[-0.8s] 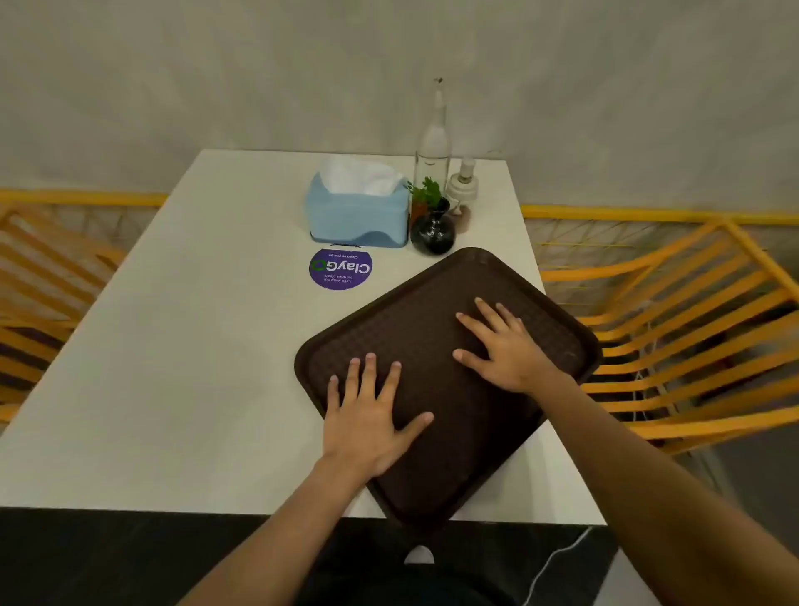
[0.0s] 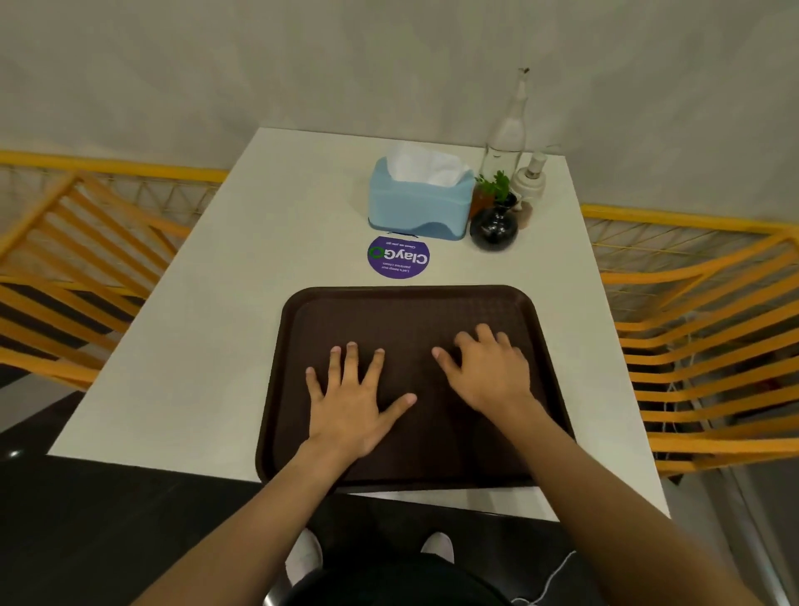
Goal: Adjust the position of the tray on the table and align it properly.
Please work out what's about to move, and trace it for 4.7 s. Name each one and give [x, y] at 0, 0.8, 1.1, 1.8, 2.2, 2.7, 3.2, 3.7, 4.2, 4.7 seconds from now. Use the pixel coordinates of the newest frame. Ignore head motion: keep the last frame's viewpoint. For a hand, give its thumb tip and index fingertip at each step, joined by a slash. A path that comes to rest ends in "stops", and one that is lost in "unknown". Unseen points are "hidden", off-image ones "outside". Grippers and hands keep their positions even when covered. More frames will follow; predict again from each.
dark brown plastic tray: [413, 381] [321, 371] [290, 358] [273, 331] [258, 313] [248, 312] stops
left hand: [411, 392]/[379, 346] [284, 356]/[281, 324] [231, 364]/[217, 324] [181, 316]/[177, 288] [170, 297]/[169, 274] [161, 296]/[162, 266] [163, 296]/[164, 268] [165, 298]/[166, 269] [164, 296]/[166, 268] [167, 292]/[164, 264]
right hand: [438, 350]/[459, 345] [398, 308]/[406, 306] [374, 329]/[384, 310] [350, 318]/[366, 291] [336, 298]/[355, 279] [328, 301]/[346, 280] [321, 311]/[349, 291] [322, 309]/[349, 283] stops

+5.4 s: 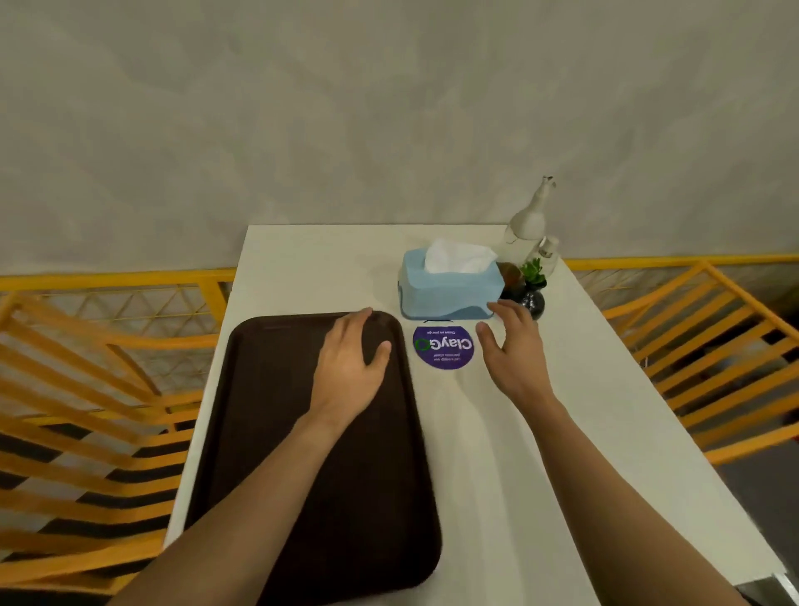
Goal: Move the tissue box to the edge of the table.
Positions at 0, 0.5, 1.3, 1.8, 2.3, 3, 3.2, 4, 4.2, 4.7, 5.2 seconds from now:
light blue tissue box: [451, 284] [451, 283] [441, 277] [390, 268] [329, 269] [284, 272] [286, 267] [289, 230] [288, 226] stops
left hand: [385, 342]/[367, 307] [448, 302]/[401, 268] [425, 289]/[397, 265] [372, 279]/[342, 255] [307, 277]/[283, 258] [258, 284]/[231, 255] [260, 278]/[237, 250] [263, 235]/[242, 214] [263, 231]/[242, 211] [264, 228]/[244, 207] [265, 229]/[233, 209]
right hand: [480, 324]/[492, 303] [481, 296]/[499, 269] [472, 292]/[484, 268] [416, 277]/[432, 257] [353, 277]/[370, 256] [299, 277]/[319, 255] [302, 272]/[324, 249] [309, 239]/[325, 226] [309, 235]/[325, 222] stops

